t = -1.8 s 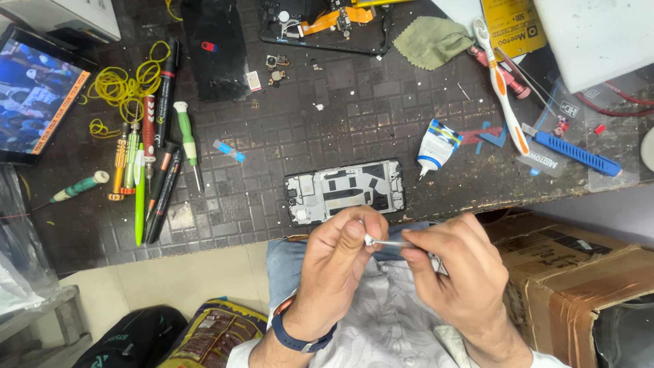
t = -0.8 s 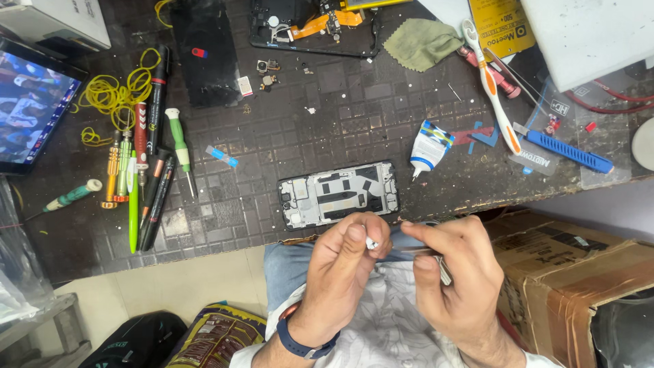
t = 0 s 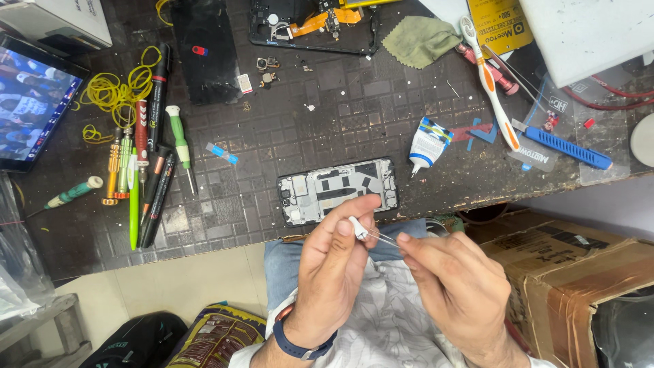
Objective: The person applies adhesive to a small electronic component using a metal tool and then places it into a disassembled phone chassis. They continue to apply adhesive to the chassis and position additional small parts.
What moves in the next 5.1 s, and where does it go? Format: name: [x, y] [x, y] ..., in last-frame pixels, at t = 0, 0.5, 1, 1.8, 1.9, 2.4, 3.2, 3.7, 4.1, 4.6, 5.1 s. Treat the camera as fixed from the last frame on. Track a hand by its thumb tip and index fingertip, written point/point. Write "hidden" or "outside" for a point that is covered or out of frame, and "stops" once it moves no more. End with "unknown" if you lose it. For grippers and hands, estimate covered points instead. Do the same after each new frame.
left hand: [343, 224]/[373, 201] [344, 221]/[371, 191] [347, 221]/[375, 196] [347, 219]/[383, 204] [345, 219]/[379, 217] [340, 217]/[361, 237] [339, 217]/[361, 237] [336, 214]/[363, 221] [348, 221]/[377, 193] [349, 217]/[370, 194] [345, 210]/[360, 187]
right hand: [404, 253]/[407, 237] [402, 254]/[402, 235] [406, 250]/[406, 235] [398, 239]/[397, 230] [403, 236]/[397, 227] [393, 246]/[399, 235] [390, 250]/[391, 227] [398, 247]/[400, 226] [399, 246]/[402, 226] [402, 244]/[404, 222] [397, 243]/[398, 218]

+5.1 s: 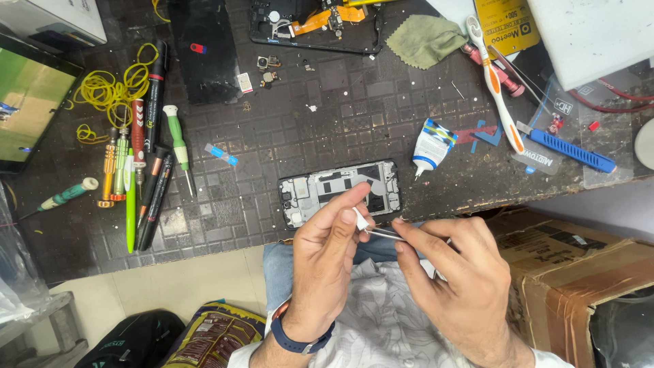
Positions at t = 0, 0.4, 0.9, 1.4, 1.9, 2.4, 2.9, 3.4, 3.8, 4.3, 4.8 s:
left hand: [347, 213]/[362, 189] [347, 214]/[363, 189] [348, 212]/[367, 191] [349, 215]/[370, 195] [351, 216]/[373, 197] [350, 217]/[370, 199] [354, 219]/[379, 205] [351, 218]/[378, 207] [348, 216]/[375, 207] [355, 214]/[382, 204] [364, 226]/[367, 193]
right hand: [399, 247]/[401, 222] [399, 245]/[399, 221] [398, 245]/[400, 222] [397, 249]/[394, 219] [401, 251]/[392, 215] [405, 244]/[401, 230] [407, 241]/[400, 229] [401, 243]/[406, 237] [409, 232]/[401, 225] [404, 240]/[407, 225] [404, 240]/[409, 223]

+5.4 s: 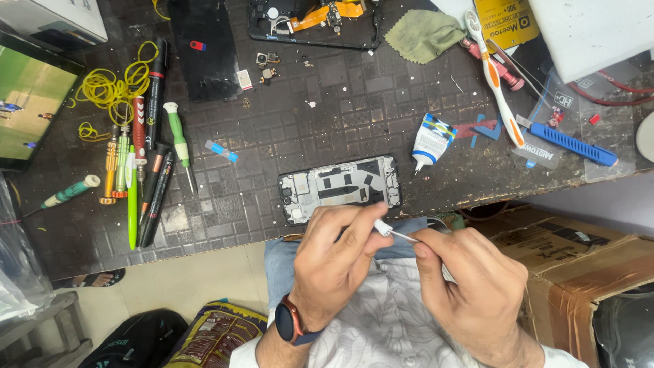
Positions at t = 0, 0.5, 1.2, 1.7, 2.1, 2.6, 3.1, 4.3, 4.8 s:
small white glue cap: [382, 227] [371, 256] [376, 237] [376, 229] [377, 237] [363, 232] [366, 232] [366, 232] [362, 237]
metal tweezers: [410, 239] [405, 264] [403, 244] [394, 233] [390, 244] [384, 235] [393, 233] [391, 240] [383, 250]
left hand: [388, 237]/[380, 207] [363, 260]/[388, 247] [358, 224]/[379, 234] [357, 217]/[378, 227] [358, 222]/[377, 235] [346, 220]/[361, 233] [348, 219]/[362, 233] [350, 221]/[356, 236] [348, 226]/[354, 237]
right hand: [421, 241]/[422, 233] [415, 259]/[418, 255] [393, 250]/[402, 242] [401, 237]/[400, 227] [400, 238]/[403, 253] [395, 238]/[390, 220] [399, 236]/[402, 227] [396, 242]/[399, 235] [392, 245]/[384, 264]

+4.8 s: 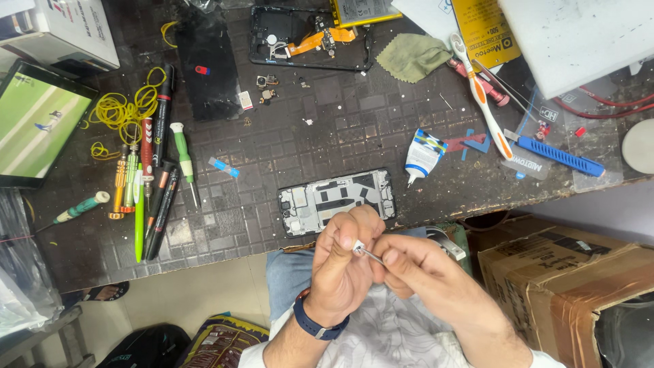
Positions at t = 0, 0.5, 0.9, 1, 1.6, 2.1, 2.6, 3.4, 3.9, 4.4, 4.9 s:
small white glue cap: [358, 247] [358, 244] [356, 242] [354, 241] [356, 236] [358, 232] [361, 240] [367, 228] [369, 234] [365, 229] [363, 233]
metal tweezers: [380, 261] [381, 247] [388, 251] [387, 251] [381, 244] [381, 237] [383, 249] [390, 238] [385, 244] [386, 238] [387, 240]
left hand: [344, 237]/[350, 248] [343, 235]/[349, 248] [343, 234]/[348, 242] [341, 232]/[346, 240] [341, 230]/[347, 240] [345, 222]/[351, 232] [346, 234]/[350, 239] [355, 231]/[371, 223] [356, 235]/[368, 230] stops
right hand: [388, 255]/[382, 274] [383, 250]/[386, 236] [377, 257]/[387, 246] [375, 254]/[386, 244] [386, 243]/[383, 238] [390, 242]/[393, 233] [386, 252]/[389, 255] [386, 242]/[394, 228] [392, 248]/[384, 240] [391, 244]/[397, 235] [393, 245]/[400, 234]

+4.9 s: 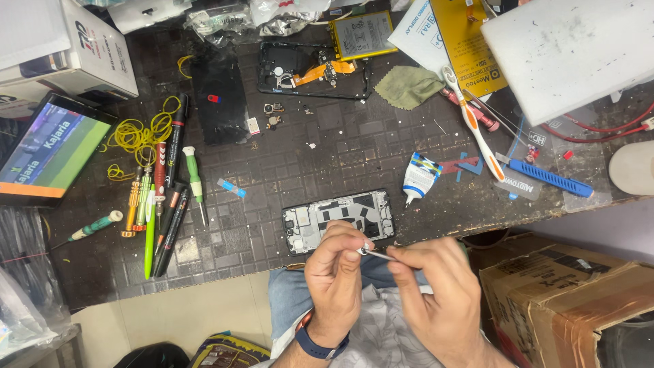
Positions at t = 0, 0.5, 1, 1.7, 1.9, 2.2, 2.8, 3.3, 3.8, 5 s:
right hand: [392, 263]/[398, 252] [392, 265]/[400, 258] [387, 270]/[398, 258] [382, 269]/[387, 269] [384, 266]/[383, 261] [392, 263]/[384, 261] [390, 260]/[392, 254] [388, 267]/[393, 261] [384, 271]/[390, 265] [381, 269]/[389, 258]

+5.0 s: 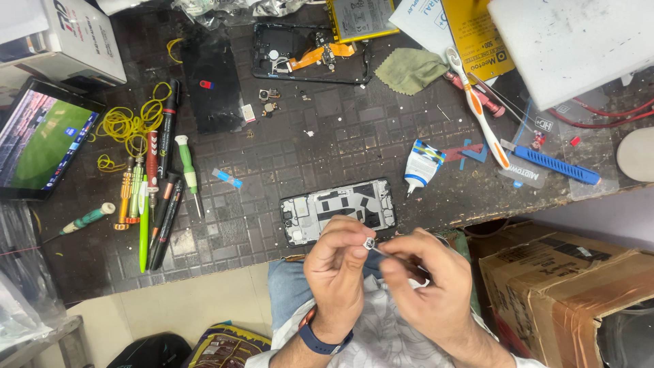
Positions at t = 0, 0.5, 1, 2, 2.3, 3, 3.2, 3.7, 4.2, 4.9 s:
metal tweezers: [388, 257] [381, 246] [381, 251] [378, 248] [380, 250] [375, 254] [375, 258] [376, 254] [378, 252] [376, 259]
left hand: [365, 246]/[366, 239] [366, 243]/[363, 235] [363, 246]/[359, 239] [364, 245]/[358, 242] [363, 243]/[356, 241] [362, 243]/[355, 243] stops
right hand: [382, 260]/[390, 249] [384, 249]/[384, 239] [380, 260]/[391, 250] [381, 256]/[390, 249] [381, 254]/[380, 246] [385, 269]/[388, 262] [379, 270]/[385, 265] [380, 260]/[374, 255] [387, 260]/[384, 256] [376, 272]/[384, 271]

